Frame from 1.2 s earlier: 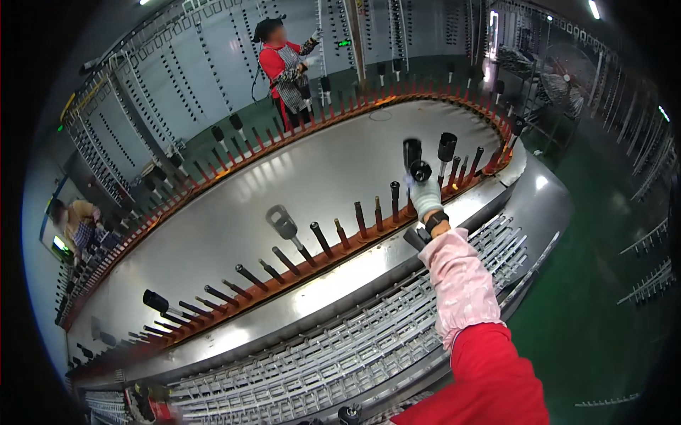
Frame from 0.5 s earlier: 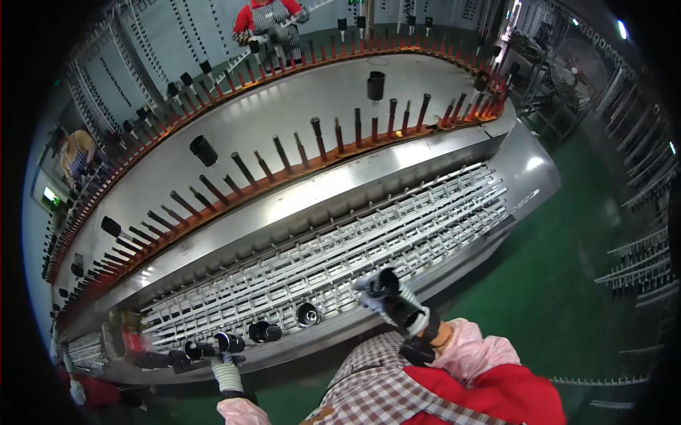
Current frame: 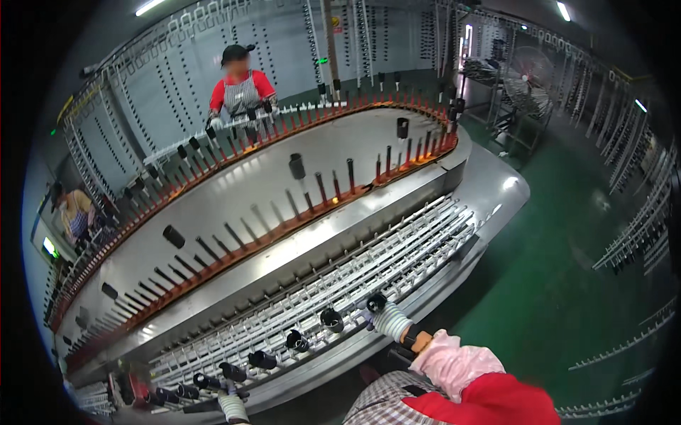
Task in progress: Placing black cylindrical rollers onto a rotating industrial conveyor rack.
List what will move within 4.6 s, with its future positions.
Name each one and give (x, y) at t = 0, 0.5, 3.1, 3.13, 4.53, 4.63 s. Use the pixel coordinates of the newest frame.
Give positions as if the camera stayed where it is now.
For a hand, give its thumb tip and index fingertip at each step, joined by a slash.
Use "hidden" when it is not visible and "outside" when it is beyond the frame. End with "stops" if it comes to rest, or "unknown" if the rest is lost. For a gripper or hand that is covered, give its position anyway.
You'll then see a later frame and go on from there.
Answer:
black cylindrical roller: (376, 304) (357, 303) hidden hidden hidden hidden
black cylindrical roller: hidden hidden hidden hidden (329, 152) (355, 150)
long metal peg rack with black rollers: (279, 363) (279, 363) (353, 335) (356, 332) (407, 287) (410, 284)
left hand: (228, 378)/(229, 381) (289, 392)/(281, 389) (358, 327)/(353, 325) (362, 324)/(358, 322) (344, 149)/(339, 153) (368, 151)/(360, 153)
right hand: (363, 310)/(361, 307) (371, 318)/(358, 305) (432, 248)/(427, 249) (434, 248)/(429, 249) (428, 146)/(429, 139) (419, 143)/(420, 138)

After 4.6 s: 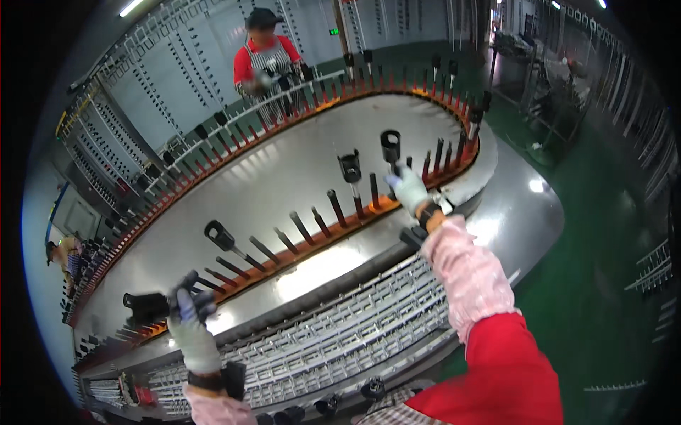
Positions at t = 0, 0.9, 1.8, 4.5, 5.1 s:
black cylindrical roller: (147, 307) hidden (455, 290) hidden hidden
black cylindrical roller: (390, 147) (417, 100) (494, 247) hidden hidden
left hand: (183, 287)/(189, 276) (408, 419)/(397, 406) (471, 278)/(466, 272) (563, 161)/(556, 149) unknown
right hand: (395, 173)/(401, 161) (412, 127)/(407, 124) (488, 260)/(484, 254) (566, 296)/(567, 292) unknown

